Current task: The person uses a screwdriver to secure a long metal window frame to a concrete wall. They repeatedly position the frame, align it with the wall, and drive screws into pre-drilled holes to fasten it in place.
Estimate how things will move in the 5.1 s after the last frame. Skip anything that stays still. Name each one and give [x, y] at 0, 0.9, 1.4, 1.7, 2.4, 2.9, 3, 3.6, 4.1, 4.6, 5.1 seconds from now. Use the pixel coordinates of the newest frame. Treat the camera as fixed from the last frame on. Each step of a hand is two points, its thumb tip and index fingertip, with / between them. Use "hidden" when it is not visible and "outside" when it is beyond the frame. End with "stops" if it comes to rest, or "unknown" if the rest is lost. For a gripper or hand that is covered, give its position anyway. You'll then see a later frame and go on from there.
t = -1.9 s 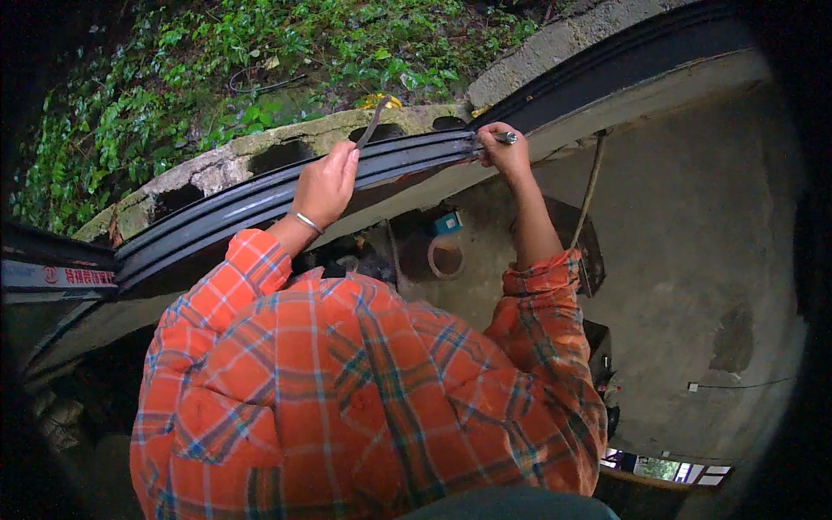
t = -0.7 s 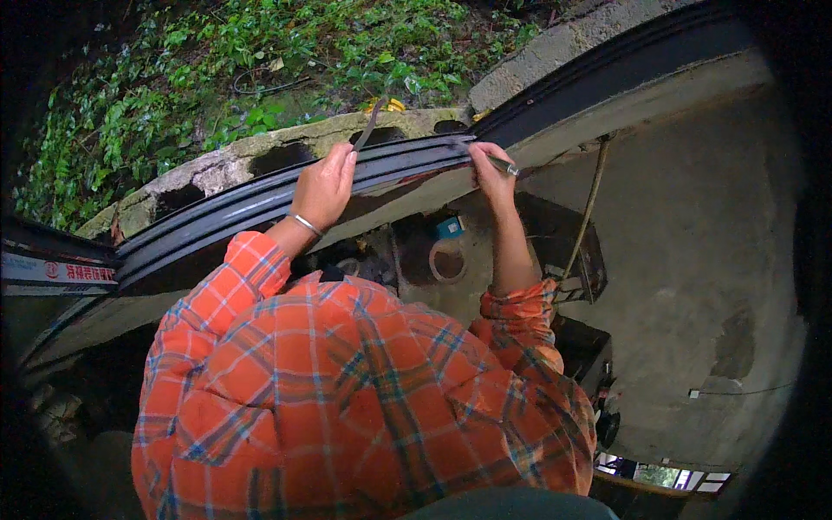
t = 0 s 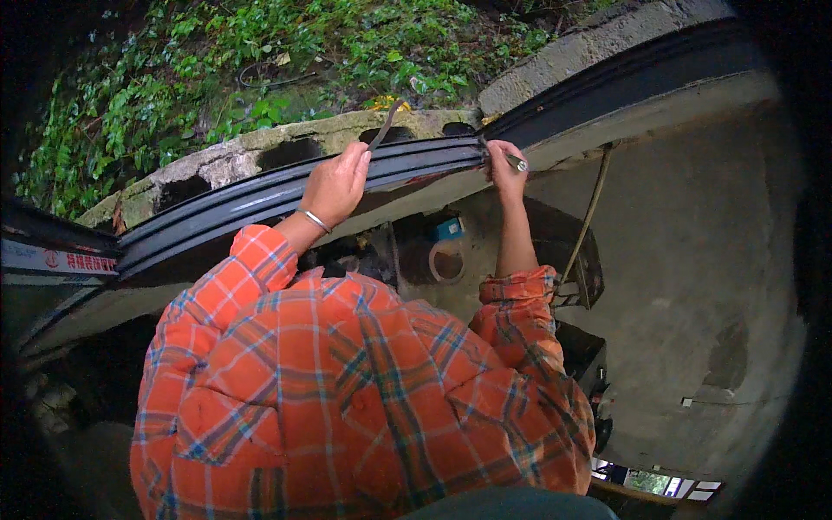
flat bent metal scraper: [383, 129] [382, 130] [383, 132] [381, 131] [386, 132] [381, 127] [384, 129] [376, 126] [377, 128] [349, 130] [365, 114]
silver-handled screwdriver-like tool: [508, 157] [512, 141] [515, 136] [517, 137] [502, 158] [487, 153] [509, 155] [464, 137] [479, 135] [484, 132] [483, 160]
left hand: [367, 159]/[362, 153] [367, 159]/[365, 151] [368, 159]/[365, 152] [366, 159]/[364, 151] [368, 159]/[365, 152] [365, 157]/[361, 148] [365, 157]/[362, 150] [361, 157]/[358, 150] [361, 157]/[359, 149] [335, 151]/[332, 144] [355, 132]/[349, 121]
right hand: [491, 142]/[490, 144] [497, 130]/[495, 138] [497, 127]/[494, 134] [495, 126]/[494, 135] [480, 144]/[480, 148] [472, 144]/[469, 150] [482, 142]/[482, 146] [444, 134]/[443, 141] [465, 131]/[464, 138] [456, 135]/[455, 142] [480, 135]/[479, 135]

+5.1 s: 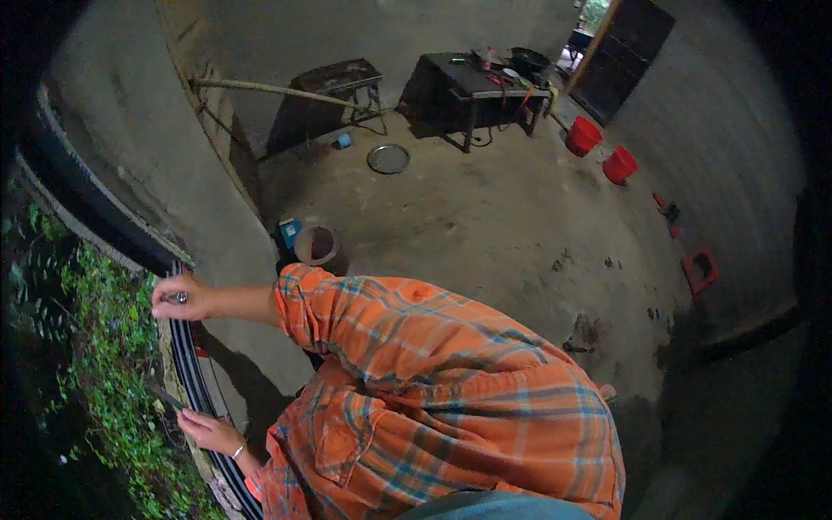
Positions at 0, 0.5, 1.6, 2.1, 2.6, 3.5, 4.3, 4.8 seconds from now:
silver-handled screwdriver-like tool: [175, 298] [193, 329] [297, 277] [307, 277] [311, 268] [301, 312] [298, 320] [294, 317]
left hand: [185, 411]/[180, 409] [182, 408]/[175, 405] [178, 395]/[170, 396] [176, 393]/[165, 396] [178, 403]/[167, 406] [186, 409]/[194, 409] [184, 319]/[186, 324] [184, 304]/[186, 306]
right hand: [154, 310]/[156, 306] [175, 350]/[176, 343] [286, 283]/[290, 270] [295, 280]/[297, 266] [303, 261]/[302, 247] [303, 312]/[286, 316] stops

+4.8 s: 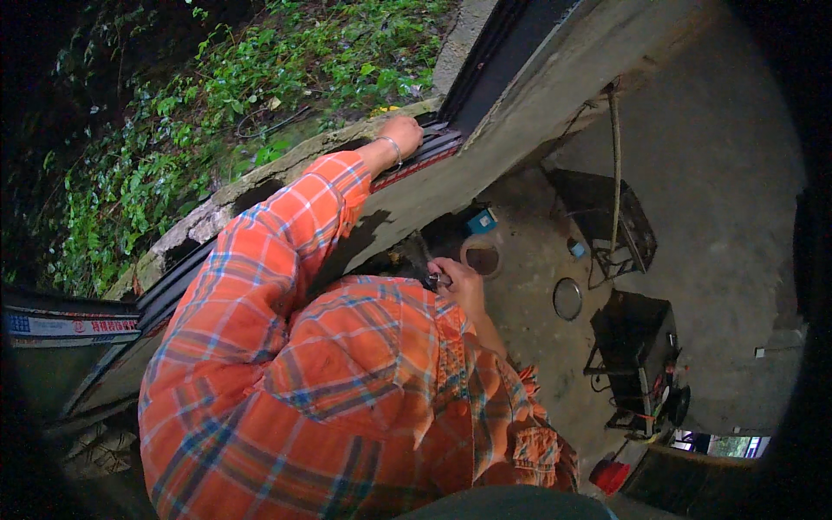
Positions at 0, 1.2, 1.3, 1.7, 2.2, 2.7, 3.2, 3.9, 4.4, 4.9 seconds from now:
flat bent metal scraper: hidden hidden hidden [409, 131] [431, 128] [429, 127] [367, 88] [421, 130] [432, 128] [432, 128]
left hand: [414, 139]/[411, 140] [374, 98]/[377, 105] [390, 110]/[392, 119] [405, 133]/[404, 140] [421, 124]/[421, 133] [420, 121]/[422, 131] [380, 95]/[381, 100] [413, 125]/[413, 134] [422, 122]/[424, 129] [364, 83]/[366, 88]

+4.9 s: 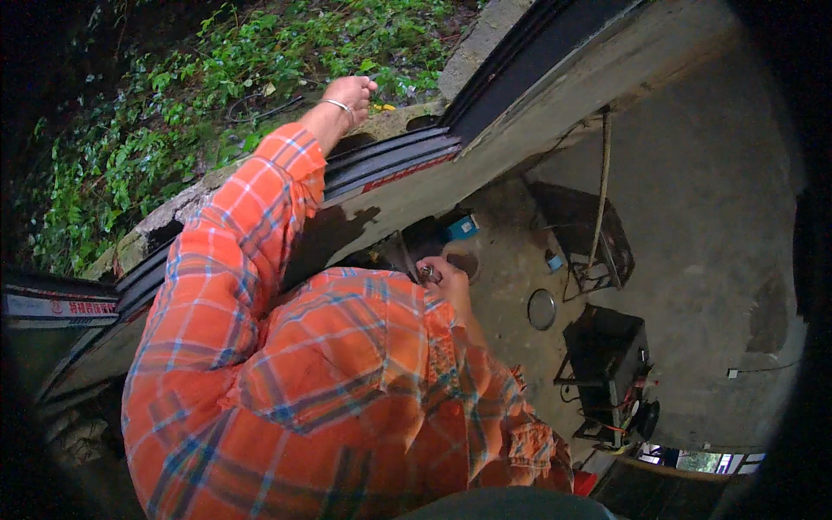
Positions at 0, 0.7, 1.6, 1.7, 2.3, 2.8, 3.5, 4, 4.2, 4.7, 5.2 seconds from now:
flat bent metal scraper: [432, 131] [432, 132] hidden hidden [433, 129] [437, 118] [404, 137] [420, 136] [432, 138] [440, 144] [432, 118]
silver-handled screwdriver-like tool: [428, 272] [434, 280] [434, 279] [429, 275] [439, 283] [438, 282] [431, 279] [436, 284] stops
left hand: [371, 79]/[373, 84] [424, 131]/[422, 136] [392, 97]/[394, 103] [343, 110]/[337, 110] [423, 128]/[422, 135] [426, 107]/[428, 116] [386, 152]/[384, 153] [401, 153]/[399, 152] [414, 150]/[413, 150] [430, 138]/[432, 148] [413, 110]/[417, 116]
right hand: [427, 282]/[425, 264] [433, 285]/[432, 271] [432, 286]/[431, 270] [426, 282]/[425, 266] [436, 289]/[436, 272] [435, 286]/[435, 271] [425, 290]/[429, 271] [430, 293]/[434, 276] stops

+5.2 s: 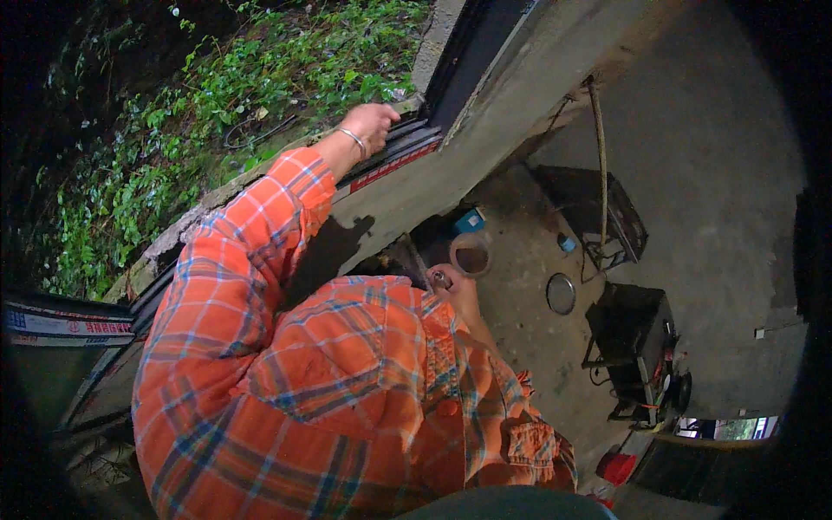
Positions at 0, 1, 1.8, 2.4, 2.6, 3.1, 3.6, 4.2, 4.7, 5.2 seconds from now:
flat bent metal scraper: [404, 113] [418, 132] [427, 133] [427, 133] [422, 140] [425, 139] [428, 135] [344, 97] [354, 111] [320, 124]
silver-handled screwdriver-like tool: [439, 278] [434, 276] [436, 277] [436, 279] [437, 278] [434, 280] [435, 282] [428, 278] [448, 268] [398, 159]
left hand: [384, 109]/[389, 114] [404, 145]/[398, 146] [417, 138]/[408, 138] [418, 142]/[411, 142] [414, 143]/[413, 147] [416, 134]/[417, 143] [416, 129]/[419, 137] [344, 102]/[339, 109] [352, 114]/[349, 120] [308, 130]/[321, 137]
right hand: [432, 285]/[432, 269] [430, 285]/[430, 269] [427, 287]/[430, 271] [433, 288]/[431, 271] [433, 289]/[430, 272] [430, 289]/[429, 272] [430, 291]/[428, 274] [422, 287]/[422, 272] [437, 262]/[449, 254] [387, 165]/[388, 149]

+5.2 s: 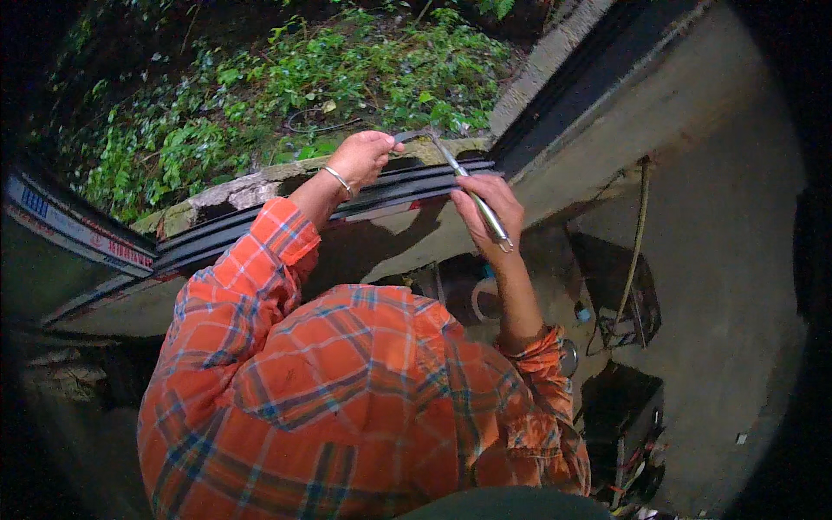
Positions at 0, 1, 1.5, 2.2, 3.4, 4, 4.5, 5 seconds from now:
flat bent metal scraper: [403, 136] [358, 141] [376, 140] [463, 165] [459, 161] [473, 165] [482, 165] hidden
silver-handled screwdriver-like tool: [472, 192] [411, 183] [465, 202] [488, 300] [479, 315] stops
left hand: [391, 139]/[400, 149] [340, 140]/[349, 148] [366, 145]/[372, 156] [450, 171]/[448, 171] [440, 149]/[445, 151] [460, 170]/[458, 170] [472, 166]/[472, 173] [422, 117]/[430, 121]
right hand: [460, 195]/[466, 181] [402, 177]/[406, 168] [446, 192]/[450, 194] [479, 289]/[482, 286] [470, 305]/[472, 300] stops

